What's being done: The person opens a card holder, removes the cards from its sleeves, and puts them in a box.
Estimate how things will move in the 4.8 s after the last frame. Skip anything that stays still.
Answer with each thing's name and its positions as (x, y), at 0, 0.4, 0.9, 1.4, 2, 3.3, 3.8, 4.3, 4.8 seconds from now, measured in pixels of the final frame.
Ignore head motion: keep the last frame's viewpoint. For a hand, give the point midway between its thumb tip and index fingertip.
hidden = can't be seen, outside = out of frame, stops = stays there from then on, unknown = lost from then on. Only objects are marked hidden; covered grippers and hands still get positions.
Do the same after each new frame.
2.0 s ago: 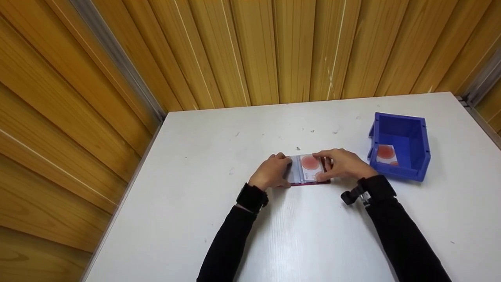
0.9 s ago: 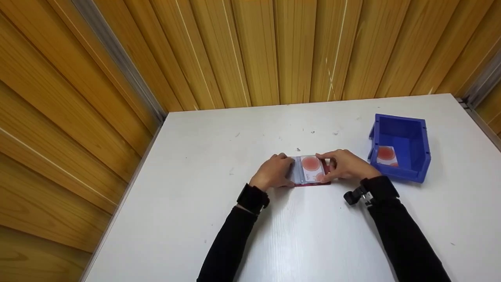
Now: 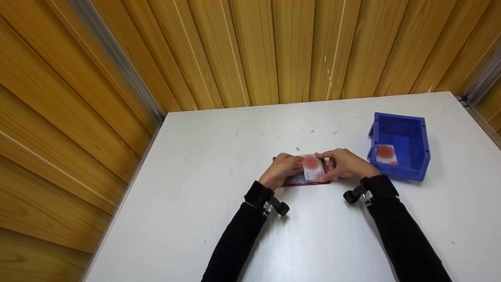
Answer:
white card with red circles: (313, 168) (313, 167) (313, 167) (312, 166) (307, 167) (290, 157) (289, 148) (290, 150) (300, 157)
left hand: (311, 163) (308, 163) (311, 166) (310, 166) (305, 166) (287, 156) (284, 149) (287, 151) (297, 156)
right hand: (322, 170) (322, 169) (322, 170) (322, 170) (322, 170) (322, 170) (321, 170) (322, 145) (313, 147)

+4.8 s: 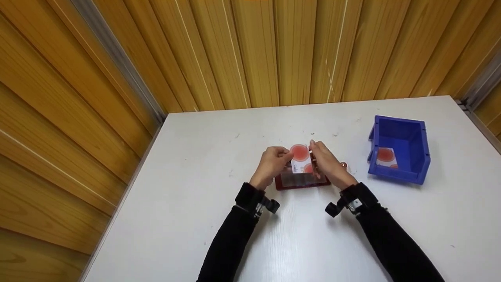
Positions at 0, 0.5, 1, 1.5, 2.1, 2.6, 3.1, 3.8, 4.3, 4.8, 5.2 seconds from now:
white card with red circles: (301, 159) (306, 163) (308, 163) (330, 148) (362, 136) (403, 131) (404, 138) (382, 154) hidden hidden hidden
left hand: (298, 158) (305, 163) (306, 162) (300, 170) (298, 175) stops
right hand: (313, 149) (313, 155) (315, 154) (337, 139) (370, 126) (417, 124) (422, 126) (393, 145) (390, 147) stops

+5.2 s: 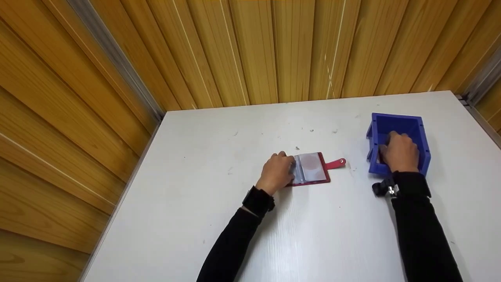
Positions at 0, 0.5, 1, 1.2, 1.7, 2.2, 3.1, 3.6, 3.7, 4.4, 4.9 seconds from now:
left hand: (298, 172) (298, 172) (298, 172) (297, 172) (297, 172) (297, 172) (296, 166) (296, 170) (296, 171) (295, 171) (308, 163)
right hand: (390, 145) (394, 121) (327, 145) (318, 159) (317, 170) (323, 174) (304, 173) (312, 170) (314, 170) (319, 169) (319, 169)

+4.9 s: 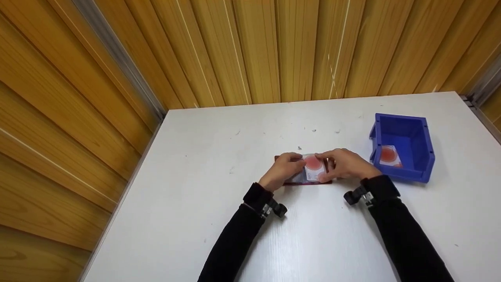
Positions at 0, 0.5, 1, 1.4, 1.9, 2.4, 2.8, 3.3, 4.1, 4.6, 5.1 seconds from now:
white card with red circles: (315, 168) (315, 168) (315, 166) (317, 167) (316, 168) (308, 168) (300, 167) (297, 165) (301, 155) (303, 156) (307, 159)
left hand: (311, 163) (313, 164) (315, 166) (314, 168) (312, 169) (304, 169) (297, 168) (294, 166) (296, 156) (299, 158) (305, 162)
right hand: (321, 170) (321, 170) (321, 170) (321, 170) (322, 171) (322, 171) (322, 171) (322, 171) (322, 171) (316, 142) (314, 150)

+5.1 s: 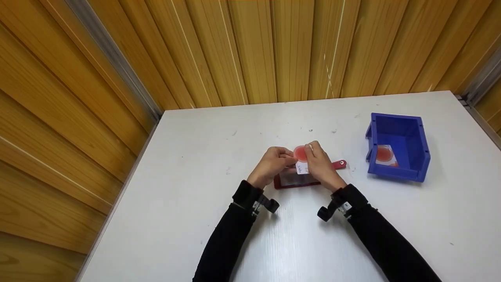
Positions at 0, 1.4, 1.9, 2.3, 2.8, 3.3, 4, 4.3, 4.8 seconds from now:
white card with red circles: (304, 159) (384, 126) (405, 129) (401, 134) (382, 145) hidden hidden hidden hidden
left hand: (301, 162) (295, 174) stops
right hand: (310, 151) (398, 116) (426, 119) (422, 121) (393, 137) (389, 141) (388, 147) (390, 142) (376, 120)

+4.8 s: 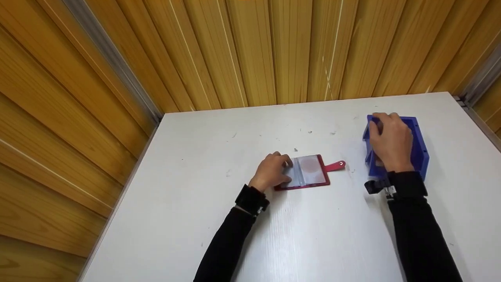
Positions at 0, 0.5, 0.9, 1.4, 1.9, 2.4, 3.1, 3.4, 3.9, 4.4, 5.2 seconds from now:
left hand: (295, 176) (295, 176) (295, 175) (295, 176) (295, 176) (295, 176) (292, 164) (291, 161) (298, 174) (299, 173) (308, 166)
right hand: (375, 122) (317, 156) (313, 167) (313, 169) (314, 171) (319, 171) (311, 168) (298, 179) (313, 171) (318, 171) (318, 171)

